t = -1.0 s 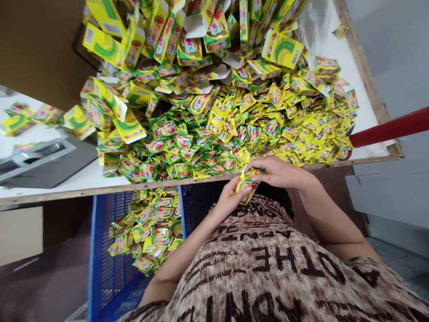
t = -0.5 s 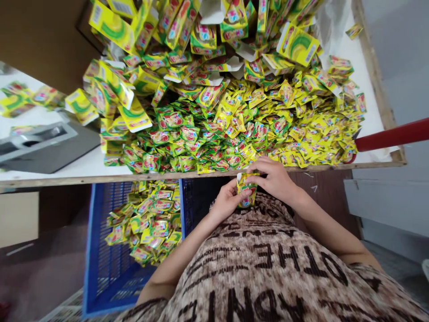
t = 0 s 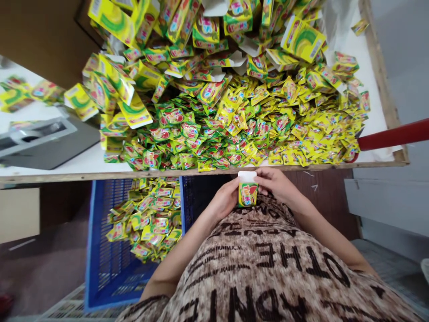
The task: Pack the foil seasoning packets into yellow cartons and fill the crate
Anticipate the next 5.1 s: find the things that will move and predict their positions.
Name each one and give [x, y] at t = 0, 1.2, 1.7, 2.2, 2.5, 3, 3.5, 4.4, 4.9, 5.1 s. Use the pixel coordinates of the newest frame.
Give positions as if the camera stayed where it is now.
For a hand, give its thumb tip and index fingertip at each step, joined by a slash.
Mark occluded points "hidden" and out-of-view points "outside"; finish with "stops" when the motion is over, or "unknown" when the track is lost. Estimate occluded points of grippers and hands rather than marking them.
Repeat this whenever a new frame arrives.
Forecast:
yellow carton: [247, 192] [248, 193] [202, 189] hidden hidden hidden hidden hidden hidden hidden
yellow carton: [135, 111] [135, 111] [135, 111] [135, 111] [135, 111] [135, 111] [133, 89] [253, 193] [252, 191] [249, 194]
bunch of foil seasoning packets: hidden hidden hidden [261, 154] [260, 156] [256, 156] [265, 154] [259, 172] [254, 178] hidden
left hand: [243, 179]/[251, 176] [248, 184]/[250, 180] [195, 183]/[189, 177] unknown
right hand: [253, 178]/[252, 176] [252, 181]/[253, 184] [284, 144]/[287, 143] [256, 152]/[258, 151] [260, 152]/[262, 154] [252, 161]/[259, 158] [259, 156]/[266, 158] [256, 180]/[256, 176] [254, 182]/[251, 184] [248, 200]/[249, 198]

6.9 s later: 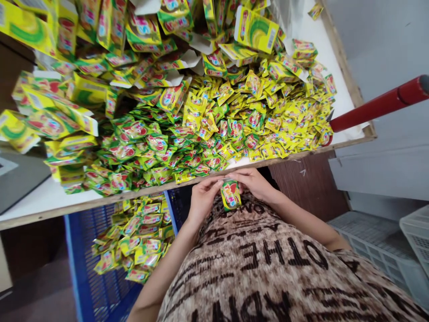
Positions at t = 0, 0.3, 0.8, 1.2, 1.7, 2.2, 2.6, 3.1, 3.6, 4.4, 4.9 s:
yellow carton: [231, 194] [231, 196] [233, 199] [157, 209] hidden hidden hidden hidden hidden hidden hidden
yellow carton: [72, 114] [72, 114] [72, 114] [72, 114] [72, 114] [72, 114] [120, 123] [174, 133] [224, 143] [234, 166] [231, 188]
bunch of foil seasoning packets: hidden hidden hidden hidden [252, 145] [256, 152] [255, 153] [255, 153] [235, 127] [243, 155] [235, 175]
left hand: [223, 182]/[223, 178] [226, 181]/[224, 178] [232, 197]/[229, 188] [152, 208]/[142, 210] [103, 213]/[86, 210] [68, 133]/[60, 119] [99, 132]/[73, 92] [56, 118]/[57, 112] [225, 150]/[218, 140] [241, 168]/[232, 157] [245, 189]/[239, 176]
right hand: [231, 176]/[226, 178] [229, 179]/[228, 179] [235, 190]/[231, 188] unknown

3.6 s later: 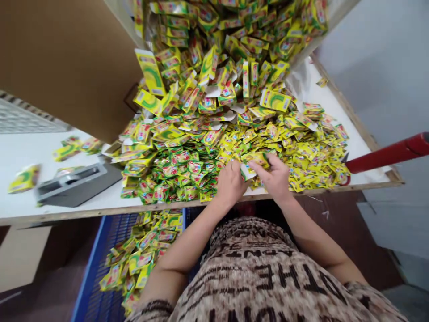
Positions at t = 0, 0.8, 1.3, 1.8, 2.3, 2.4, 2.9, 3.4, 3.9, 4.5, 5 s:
yellow carton: [245, 171] [253, 192] [249, 211] [246, 219] [244, 220] [242, 221] [244, 220] [245, 220] [243, 225] hidden hidden
bunch of foil seasoning packets: [257, 160] [261, 182] [252, 200] hidden hidden hidden hidden hidden hidden hidden hidden
bunch of foil seasoning packets: hidden hidden hidden hidden hidden hidden hidden hidden hidden [245, 180] [252, 192]
left hand: [246, 177]/[241, 169] [258, 195]/[251, 184] [261, 214]/[256, 202] [258, 221]/[253, 210] [240, 209]/[247, 202] [241, 211]/[247, 201] [240, 205]/[239, 204] [243, 206]/[242, 204] [246, 220]/[245, 213] [166, 226]/[161, 224] [255, 196]/[250, 193]
right hand: [254, 163]/[256, 160] [258, 185]/[266, 189] [255, 204]/[251, 201] [243, 220]/[245, 222] [249, 208]/[250, 207] [249, 209]/[250, 208] [245, 206]/[241, 204] [245, 205]/[244, 206] [248, 217]/[243, 215] [242, 184]/[241, 177] [254, 194]/[253, 192]

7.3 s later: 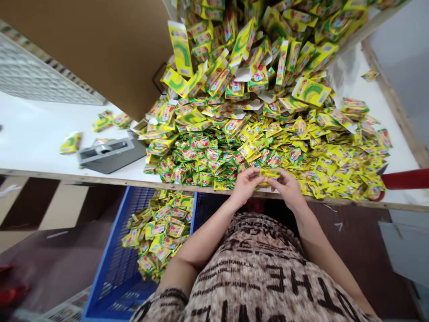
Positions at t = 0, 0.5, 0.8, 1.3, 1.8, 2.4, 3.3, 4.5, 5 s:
yellow carton: [235, 125] [237, 128] [252, 144] [264, 181] [263, 217] [261, 219] [258, 217] [258, 217] hidden
bunch of foil seasoning packets: [269, 175] [273, 180] [297, 149] [275, 173] hidden hidden hidden hidden hidden
left hand: [268, 178]/[265, 174] [244, 137]/[232, 123] [248, 156]/[245, 139] [265, 189]/[263, 175] [270, 224]/[265, 211] [260, 208]/[266, 205] [258, 207]/[254, 204] [260, 214]/[258, 206] unknown
right hand: [267, 179]/[269, 175] [272, 183]/[282, 191] [290, 155]/[290, 151] [277, 176]/[278, 178] [264, 206]/[266, 206] [269, 205]/[268, 200] [264, 208]/[260, 202] [262, 212]/[262, 209] [272, 158]/[278, 156]

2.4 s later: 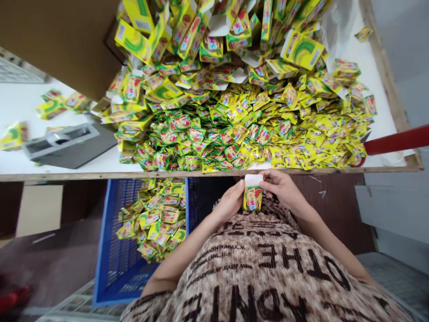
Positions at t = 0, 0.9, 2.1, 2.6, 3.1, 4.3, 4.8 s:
yellow carton: hidden hidden hidden hidden hidden [200, 109] [258, 104]
bunch of foil seasoning packets: hidden hidden hidden [267, 134] [266, 136] [256, 152] [289, 144]
left hand: [250, 184]/[257, 181] [249, 183]/[245, 181] [251, 191]/[250, 183] unknown
right hand: [260, 181]/[259, 176] [255, 184]/[251, 179] [253, 188]/[253, 186] [261, 132]/[267, 130] [259, 135]/[268, 133] [250, 153]/[255, 153] [284, 140]/[286, 140]

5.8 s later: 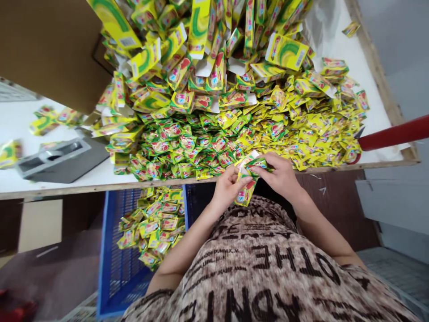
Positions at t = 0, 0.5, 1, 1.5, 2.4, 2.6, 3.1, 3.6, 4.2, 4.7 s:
yellow carton: [245, 188] [247, 200] [241, 202] [241, 201] [241, 201] [240, 201] [240, 203] [174, 203] hidden hidden
bunch of foil seasoning packets: [255, 165] [250, 181] hidden hidden hidden hidden hidden hidden hidden hidden
bunch of foil seasoning packets: hidden hidden hidden hidden hidden hidden hidden [239, 143] [218, 143] [248, 134]
left hand: [253, 180]/[244, 179] [253, 196]/[250, 187] [248, 202]/[245, 191] [238, 192]/[243, 185] [239, 187]/[240, 183] [240, 187]/[239, 183] [240, 198]/[240, 189] [170, 200]/[160, 198] [227, 185]/[232, 181] [252, 174]/[242, 154]
right hand: [252, 168]/[252, 165] [249, 183]/[248, 182] [239, 207]/[238, 200] [248, 187]/[246, 183] [241, 187]/[241, 185] [241, 186]/[243, 186] [242, 194]/[243, 194] [236, 146]/[240, 137] [214, 145]/[222, 141] [243, 141]/[247, 134]

